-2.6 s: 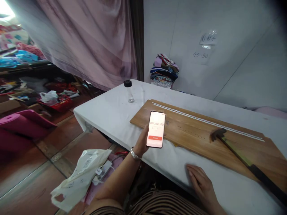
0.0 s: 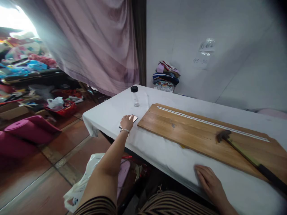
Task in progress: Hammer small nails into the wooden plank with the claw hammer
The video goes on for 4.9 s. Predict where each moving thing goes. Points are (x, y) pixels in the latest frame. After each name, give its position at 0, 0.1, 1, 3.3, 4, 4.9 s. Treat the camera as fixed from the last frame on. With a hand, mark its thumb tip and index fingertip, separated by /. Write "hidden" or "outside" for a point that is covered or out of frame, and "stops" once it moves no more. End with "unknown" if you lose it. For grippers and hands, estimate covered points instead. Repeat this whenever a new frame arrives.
claw hammer with yellow and black handle: (251, 159) (251, 159) (251, 159) (246, 163) stops
left hand: (132, 116)/(132, 116) (138, 115)/(138, 115) (169, 130)/(169, 127) (174, 115)/(171, 117) (182, 123)/(183, 123) (181, 126)/(183, 127)
right hand: (198, 173)/(193, 170) (198, 172)/(193, 170) (196, 168)/(190, 167) (239, 158)/(239, 155) stops

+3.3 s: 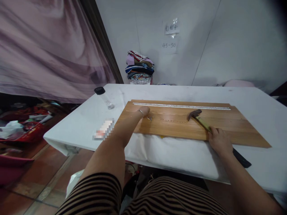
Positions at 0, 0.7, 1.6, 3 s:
left hand: (151, 108)/(148, 111) (159, 115)/(159, 114) (159, 118)/(161, 118) (160, 118)/(162, 119)
right hand: (209, 132)/(210, 128) (209, 133)/(210, 129) (209, 132)/(209, 128) (205, 127)/(203, 128)

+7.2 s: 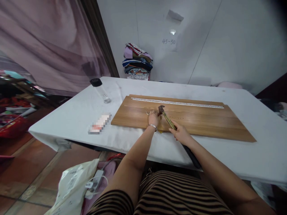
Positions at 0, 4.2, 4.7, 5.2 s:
left hand: (160, 115)/(161, 117) (145, 114)/(148, 114) stops

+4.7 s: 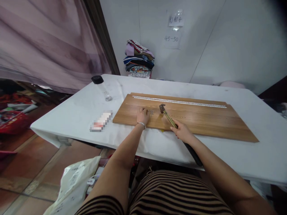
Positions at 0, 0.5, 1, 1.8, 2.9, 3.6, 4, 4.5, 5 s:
claw hammer with yellow and black handle: (177, 130) (177, 130) (177, 130) (177, 130) hidden (148, 120) (151, 130) (153, 133) (152, 133)
left hand: (146, 113)/(149, 112) (147, 113)/(149, 112) (147, 113)/(149, 113) (147, 113)/(149, 112) (151, 109)/(151, 110) (152, 99)/(150, 104) (160, 110)/(156, 115) (163, 113)/(158, 118) (162, 113)/(158, 118)

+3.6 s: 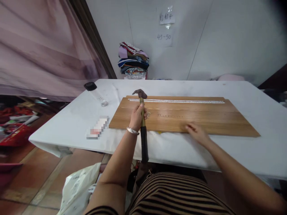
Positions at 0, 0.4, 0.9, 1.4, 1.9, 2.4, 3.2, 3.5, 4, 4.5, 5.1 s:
claw hammer with yellow and black handle: (143, 124) (148, 133) (150, 136) (150, 136) (150, 134) stops
left hand: (146, 101)/(145, 107) (155, 112)/(152, 118) (159, 115)/(155, 120) stops
right hand: (186, 127)/(182, 125) (202, 117)/(203, 115) stops

